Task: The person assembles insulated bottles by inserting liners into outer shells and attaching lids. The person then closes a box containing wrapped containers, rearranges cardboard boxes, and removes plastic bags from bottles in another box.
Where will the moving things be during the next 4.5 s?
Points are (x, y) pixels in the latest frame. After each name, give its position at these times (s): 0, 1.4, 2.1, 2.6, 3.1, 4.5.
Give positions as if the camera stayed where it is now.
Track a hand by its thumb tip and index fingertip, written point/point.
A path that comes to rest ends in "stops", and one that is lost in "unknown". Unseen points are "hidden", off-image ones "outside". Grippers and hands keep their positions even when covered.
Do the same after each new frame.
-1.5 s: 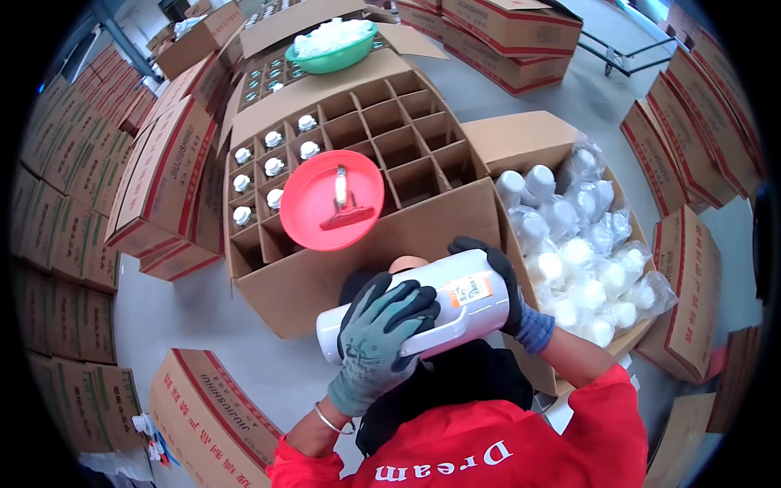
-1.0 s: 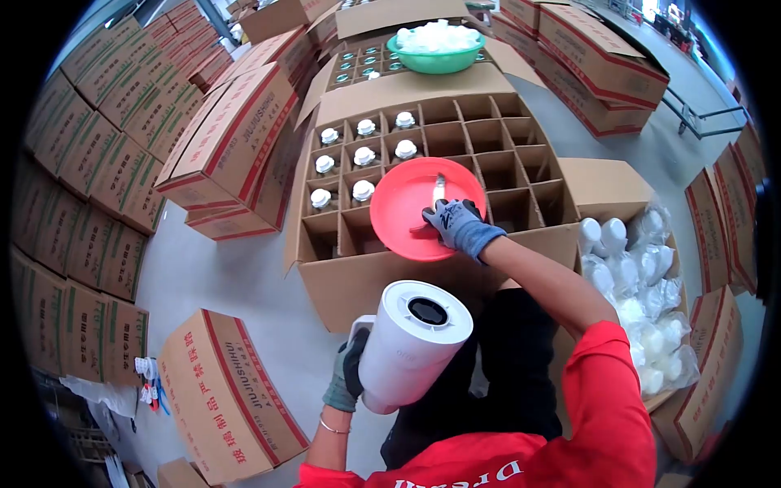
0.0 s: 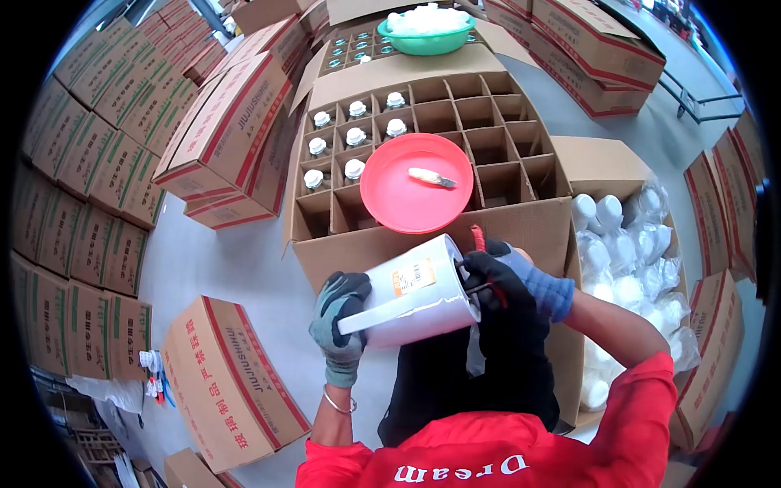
white thermos jug: (406, 294) (351, 353) (450, 333) (495, 376) (495, 376) (630, 295)
red two-pronged wrench: (487, 271) (437, 202) stops
clear plastic bag: hidden (449, 319) (487, 217) (525, 216) (482, 224) (632, 289)
left hand: (358, 306)/(358, 287) (291, 311)/(297, 301) (451, 369)/(483, 346) (517, 275)/(511, 231) (467, 232)/(462, 217) (546, 427)/(557, 413)
right hand: (467, 262)/(469, 268) (448, 319)/(438, 296) (522, 190)/(512, 179) (529, 152)/(517, 145) (526, 230)/(530, 217) (668, 277)/(666, 269)

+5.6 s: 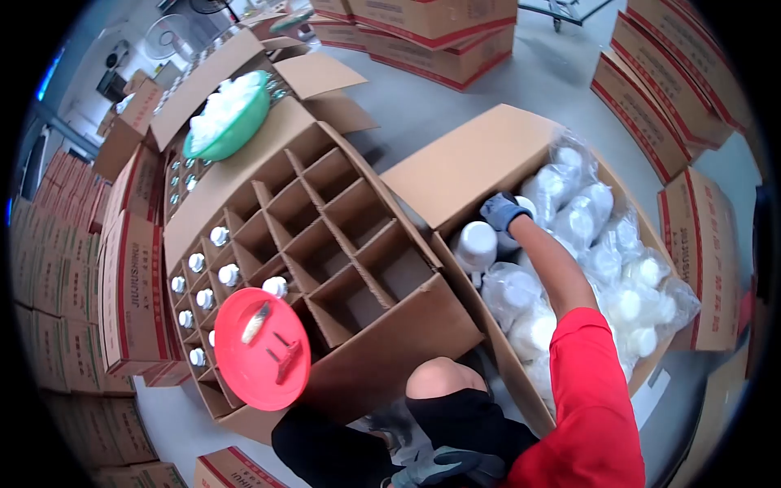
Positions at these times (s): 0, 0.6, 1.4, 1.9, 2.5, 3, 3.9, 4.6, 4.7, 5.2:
white thermos jug: (519, 217) (517, 294) outside (393, 483) (393, 483) (393, 483) (393, 483) outside outside (362, 477)
round white thermos base cap: hidden (443, 247) (354, 484) (353, 478) (272, 456) (368, 256) (365, 233) stops
silvery glass liner: (276, 289) (276, 289) hidden hidden hidden hidden (208, 335) (308, 487) outside hidden
white thermos cup lid: (524, 209) (593, 359) outside outside outside hidden hidden outside outside outside
left hand: (471, 467)/(495, 462) (378, 453)/(385, 430) outside outside/(294, 487) outside/(275, 466) (257, 448)/(223, 431) (255, 391)/(242, 378) outside/(261, 462) outside/(286, 483) outside/(325, 484)
right hand: (488, 217)/(490, 216) (596, 257)/(581, 228) outside (399, 466)/(391, 439) outside/(243, 466) (349, 271)/(349, 236) (204, 342)/(189, 320) outside outside outside

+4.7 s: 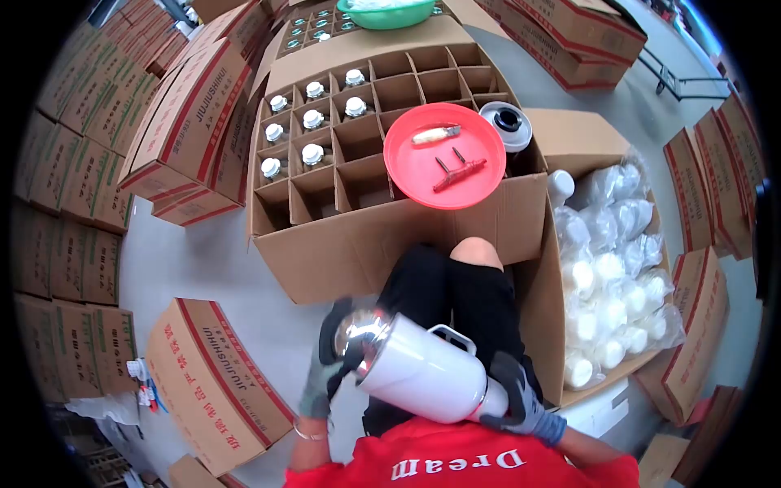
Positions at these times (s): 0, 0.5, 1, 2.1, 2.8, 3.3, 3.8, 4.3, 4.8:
white thermos jug: (425, 372) (376, 355) (377, 344) (379, 332) (394, 299) (396, 309) (431, 301) (467, 348) (467, 348)
round white thermos base cap: (505, 124) (505, 124) (505, 124) (505, 124) (505, 124) (505, 124) (505, 124) (507, 114) (494, 192)
silvery glass liner: (365, 340) hidden hidden hidden hidden hidden hidden (468, 328) (468, 328)
white thermos cup lid: (493, 400) (475, 362) (467, 385) (462, 330) (484, 324) (481, 340) (475, 363) (452, 400) (452, 400)
left hand: (367, 355)/(345, 305) (356, 363)/(350, 342) (366, 363)/(357, 335) (367, 350)/(359, 327) (342, 298)/(337, 275) (352, 298)/(350, 277) (422, 293)/(438, 241) (469, 276)/(474, 245) (503, 250)/(523, 208)
right hand: (485, 414)/(498, 363) (497, 392)/(480, 375) (436, 372)/(426, 300) (461, 365)/(490, 306) (503, 328)/(466, 321) (503, 333)/(477, 324) (503, 334)/(492, 342) (519, 123)/(502, 102) (491, 218)/(477, 177)

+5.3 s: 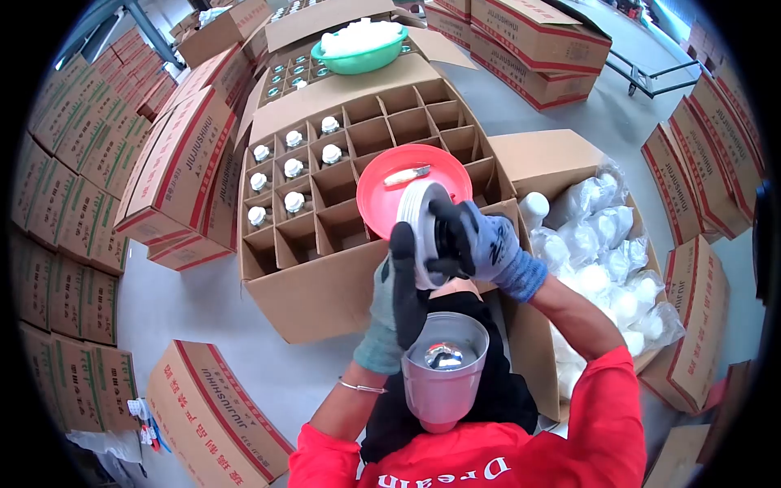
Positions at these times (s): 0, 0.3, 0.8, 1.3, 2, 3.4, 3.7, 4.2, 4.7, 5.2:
white thermos jug: (443, 372) (443, 372) (443, 372) (443, 391) (467, 410) (402, 330) (359, 343) (361, 344) (370, 325) (302, 364)
red two-pronged wrench: (429, 211) (429, 211) (429, 211) (429, 211) (429, 211) (429, 211) (423, 206) (403, 330) (414, 284) (434, 198)
round white thermos base cap: (427, 235) (446, 243) (433, 330) (448, 363) (501, 405) (465, 311) (370, 310) (377, 327) (408, 306) hidden
white thermos cup lid: (438, 425) (438, 425) (438, 425) hidden hidden hidden (330, 394) (311, 368) (291, 337) (272, 303)
left hand: (404, 238)/(438, 227) (467, 287)/(468, 242) (426, 377)/(449, 331) (435, 401)/(473, 369) (442, 375)/(431, 348) (346, 341)/(351, 318) (322, 338)/(325, 325) (344, 325)/(351, 311) (306, 317)/(310, 308) (263, 329)/(240, 296)
right hand: (441, 254)/(437, 205) (442, 291)/(437, 223) (472, 272)/(465, 269) (452, 333)/(442, 316) (510, 403)/(508, 365) (454, 281)/(442, 263) (422, 209)/(408, 198) (392, 334)/(375, 327) (404, 304)/(412, 276) (420, 205)/(416, 188)

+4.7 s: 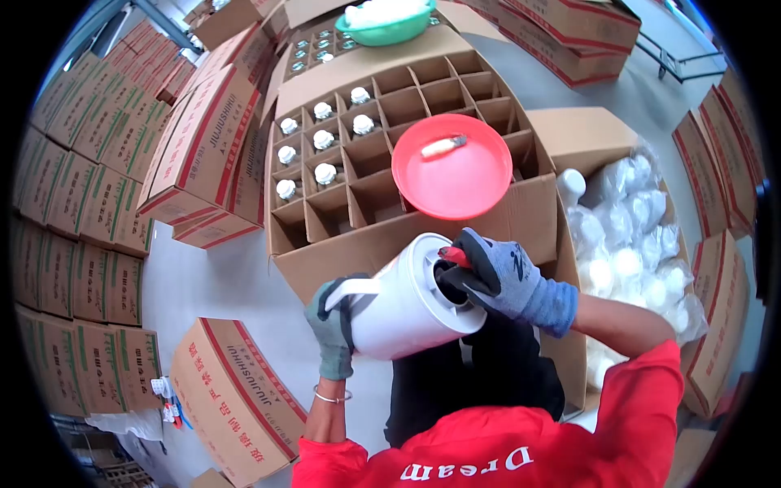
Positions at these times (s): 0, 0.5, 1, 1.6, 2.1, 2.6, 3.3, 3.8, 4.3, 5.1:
white thermos jug: (405, 301) (334, 342) (339, 353) (436, 397) (434, 394) (475, 380) (475, 380) (475, 380) (475, 380) (479, 375)
red two-pronged wrench: (456, 259) (474, 169) stops
clear plastic bag: hidden (454, 307) (444, 313) (457, 306) (454, 272) (440, 194) (438, 242) (457, 241) (506, 340) (488, 355)
white thermos cup lid: (323, 314) (303, 278) (302, 295) (411, 347) (418, 352) (476, 327) (476, 327) (476, 327) (476, 327) (448, 336)
left hand: (340, 293)/(343, 283) (295, 306)/(270, 271) (290, 342)/(290, 306) (428, 408)/(420, 382) (443, 427)/(437, 397) (368, 262)/(345, 214) (369, 268)/(376, 247) (380, 282)/(396, 274) (418, 405)/(435, 382) (487, 467)/(507, 450)
right hand: (448, 280)/(457, 250) (460, 176)/(456, 158) (438, 321)/(445, 319) (451, 309)/(446, 289) (472, 228)/(466, 218) (471, 164)/(490, 98) (512, 215)/(517, 199) (510, 252)/(509, 232) (529, 371)/(527, 357) (510, 401)/(524, 369)

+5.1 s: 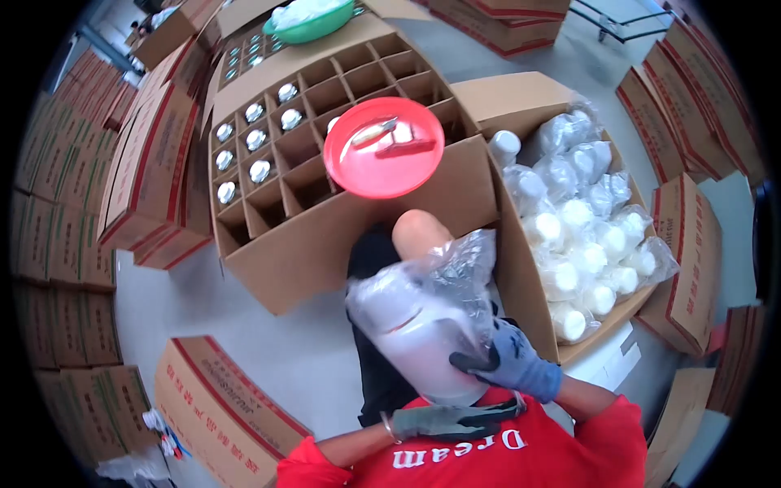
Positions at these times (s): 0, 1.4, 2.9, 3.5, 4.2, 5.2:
white thermos jug: (421, 335) (533, 141) stops
white thermos jug: (504, 149) (499, 154) (425, 332) (411, 333) (410, 328) (399, 307)
clear plastic bag: (427, 315) (532, 141) stops
white thermos cup lid: (384, 301) (535, 134) stops
left hand: (462, 434)/(481, 415) (472, 276)/(488, 285) (374, 278)/(397, 270) (374, 284)/(392, 277) (393, 309)/(404, 281) (368, 288)/(376, 259)
right hand: (459, 359)/(469, 325) (497, 177)/(495, 178) (433, 310)/(410, 289) (427, 335)/(407, 321) (433, 343)/(415, 302) (441, 344)/(415, 286)

